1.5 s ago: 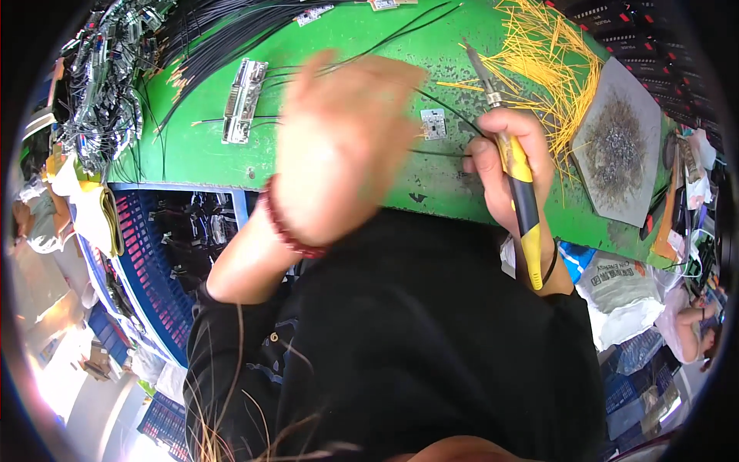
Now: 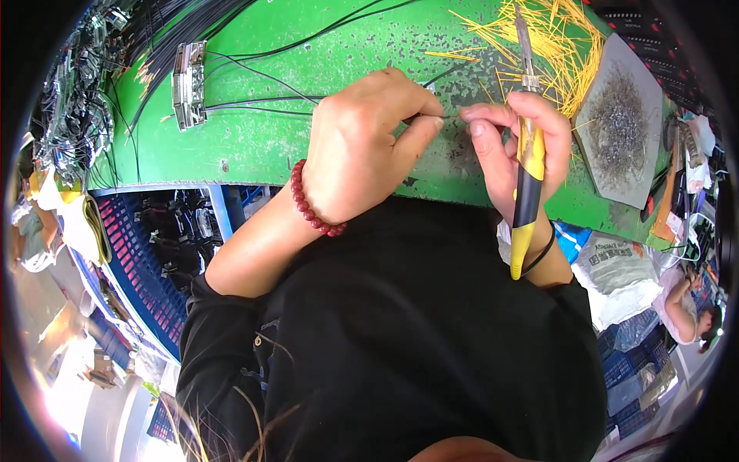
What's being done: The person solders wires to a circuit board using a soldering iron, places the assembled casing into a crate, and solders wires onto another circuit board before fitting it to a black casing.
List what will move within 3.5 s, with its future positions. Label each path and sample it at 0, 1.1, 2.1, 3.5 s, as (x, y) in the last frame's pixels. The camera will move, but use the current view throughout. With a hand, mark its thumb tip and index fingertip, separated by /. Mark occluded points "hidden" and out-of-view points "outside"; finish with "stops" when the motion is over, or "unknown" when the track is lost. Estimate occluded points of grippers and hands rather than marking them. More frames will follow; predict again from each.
yellow and black soldering iron: (530, 162) (650, 225) (649, 200) (551, 169)
silver light module with black wires: (189, 84) (228, 65) (217, 76) (192, 88)
left hand: (429, 119)/(426, 114) (405, 108)/(409, 104) (404, 108)/(406, 103) (424, 104)/(422, 98)
right hand: (471, 124)/(504, 93) (650, 189)/(651, 191) (643, 168)/(647, 168) (520, 153)/(530, 136)

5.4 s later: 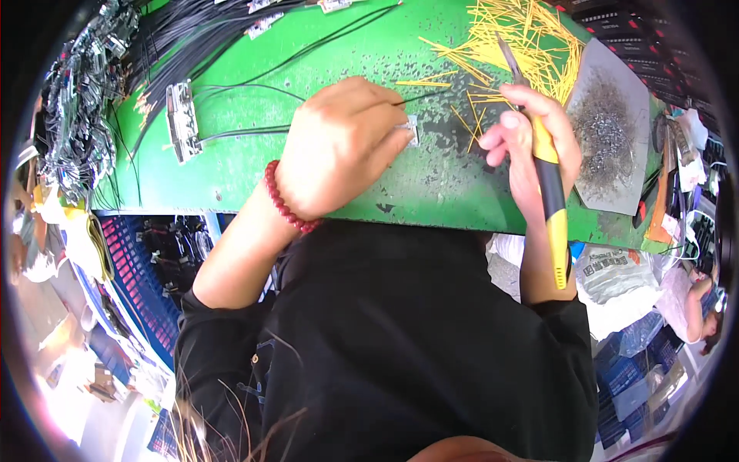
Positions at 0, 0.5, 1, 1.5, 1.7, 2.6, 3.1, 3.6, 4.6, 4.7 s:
yellow and black soldering iron: (545, 162) (525, 143) (518, 161) (508, 161) (517, 176) (461, 165) (596, 205) (634, 217) (629, 207) (610, 202)
small square circuit board: (410, 131) (411, 134) (406, 168) (406, 168) (406, 168) (425, 139) (424, 137) (418, 137) (423, 136) (426, 137)
silver light module with black wires: (182, 120) (180, 121) (180, 121) (180, 124) (180, 123) (181, 120) (191, 113) (217, 100) (198, 109) (197, 109)
left hand: (400, 131)/(401, 114) (399, 133)/(400, 117) (417, 117)/(414, 113) (419, 131)/(417, 127) (415, 130)/(413, 128) (412, 142)/(408, 139) (412, 128)/(405, 130) (398, 131)/(395, 127) (402, 126)/(395, 126) (404, 125)/(398, 124)
right hand: (506, 118)/(511, 88) (451, 90)/(475, 49) (456, 123)/(482, 89) (453, 123)/(470, 93) (464, 132)/(482, 100) (427, 150)/(427, 117) (606, 204)/(587, 146) (625, 183)/(632, 181) (613, 176)/(621, 166) (597, 182)/(605, 168)

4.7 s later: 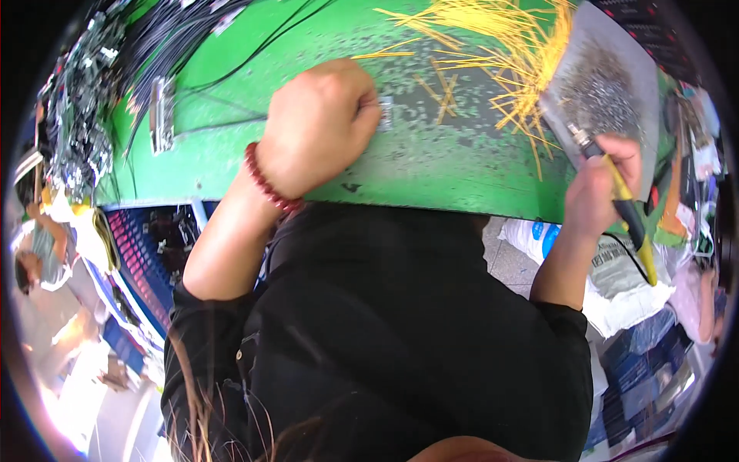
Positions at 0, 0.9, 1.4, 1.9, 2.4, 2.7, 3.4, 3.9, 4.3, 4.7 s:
yellow and black soldering iron: (611, 178) (504, 168) (507, 168) (505, 167) (508, 171) (511, 165) (520, 173) (486, 145) (465, 114) (449, 102)
silver light module with black wires: (162, 114) (156, 122) (156, 122) (156, 122) (156, 122) (154, 118) (156, 120) (145, 122) stops
right hand: (594, 154)/(603, 137) (465, 155)/(480, 131) (470, 156)/(483, 133) (463, 156)/(478, 132) (472, 157)/(489, 136) (481, 148)/(501, 123) (486, 159)/(513, 132) (412, 116)/(432, 71) (376, 87)/(406, 38) (374, 81)/(393, 37)

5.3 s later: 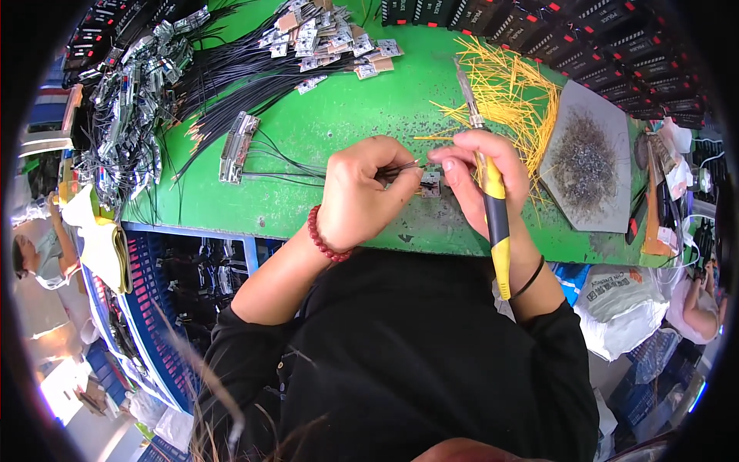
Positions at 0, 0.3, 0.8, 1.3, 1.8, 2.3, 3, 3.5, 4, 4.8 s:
yellow and black soldering iron: (492, 185) (490, 189) (499, 171) (450, 198) (480, 206) (613, 249) (617, 221) (619, 237) (547, 221) (514, 224)
silver light module with black wires: (238, 147) (239, 147) (240, 149) (246, 147) (247, 147) (281, 137) (287, 137) (284, 138) (262, 145) (257, 147)
left hand: (412, 172)/(406, 171) (413, 174)/(406, 173) (414, 176)/(407, 172) (411, 186)/(403, 183) (412, 194)/(412, 190) (404, 192)/(407, 190) (402, 191)/(406, 187) (405, 191)/(407, 188) (415, 189)/(415, 185) unknown
right hand: (444, 161)/(453, 138) (440, 165)/(447, 143) (443, 161)/(451, 131) (437, 192)/(421, 180) (454, 187)/(452, 161) (608, 223)/(608, 211) (604, 195)/(608, 192) (608, 212)/(612, 207) (533, 223)/(536, 202) (489, 216)/(497, 203)

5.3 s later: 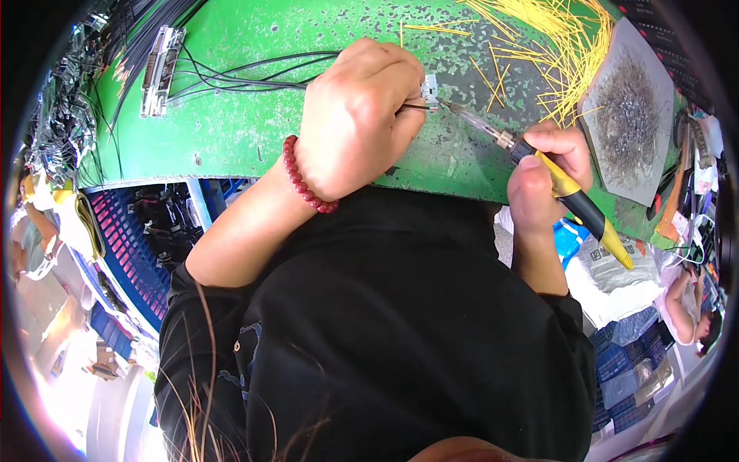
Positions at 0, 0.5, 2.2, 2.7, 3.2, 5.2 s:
yellow and black soldering iron: (553, 177) (555, 176) (530, 121) (517, 130) (490, 120) (649, 212)
silver light module with black wires: (162, 72) (163, 68) (162, 65) (161, 68) (156, 71) (186, 45)
left hand: (407, 97)/(408, 95) (406, 97)/(408, 91) (419, 92)/(413, 82) (416, 90)/(412, 80) (412, 90)/(405, 84) (395, 89)/(394, 86)
right hand: (525, 160)/(535, 141) (526, 157)/(534, 137) (457, 80)/(479, 40) (463, 92)/(480, 60) (446, 91)/(455, 55) (645, 177)/(648, 175)

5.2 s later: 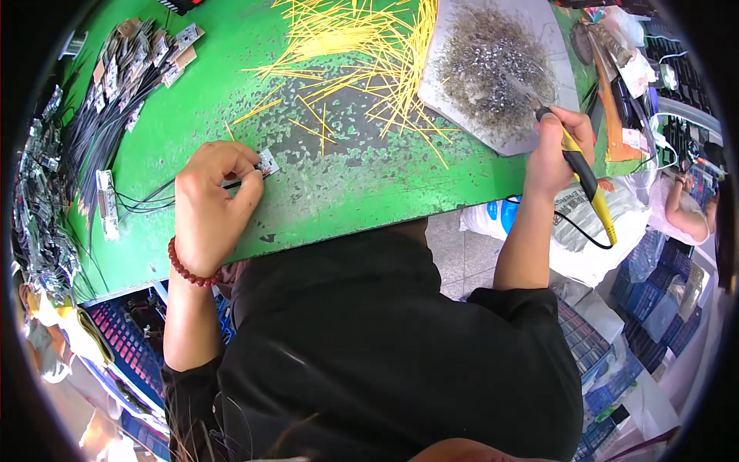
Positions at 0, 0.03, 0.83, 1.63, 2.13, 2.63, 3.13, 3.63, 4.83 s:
yellow and black soldering iron: (570, 148) (569, 146) (410, 187) (381, 190) (384, 187) (390, 187) (392, 185) (386, 180) (405, 154)
silver light module with black wires: (107, 204) (108, 205) (102, 213) (101, 211) (101, 210) (100, 210) (100, 209) (100, 209) (90, 217)
left hand: (249, 174)/(246, 173) (249, 174)/(246, 173) (262, 171)/(254, 173) (265, 169)/(254, 175) (263, 169)/(255, 172) (261, 171)/(255, 171) (257, 163)/(252, 163) (260, 161)/(254, 163) (242, 156)/(240, 150)
right hand: (547, 115)/(550, 110) (546, 114)/(549, 109) (372, 186)/(387, 156) (342, 190)/(359, 165) (343, 186)/(357, 165) (349, 186)/(364, 161) (347, 182)/(362, 160) (342, 181)/(355, 160) (355, 136)/(348, 109)

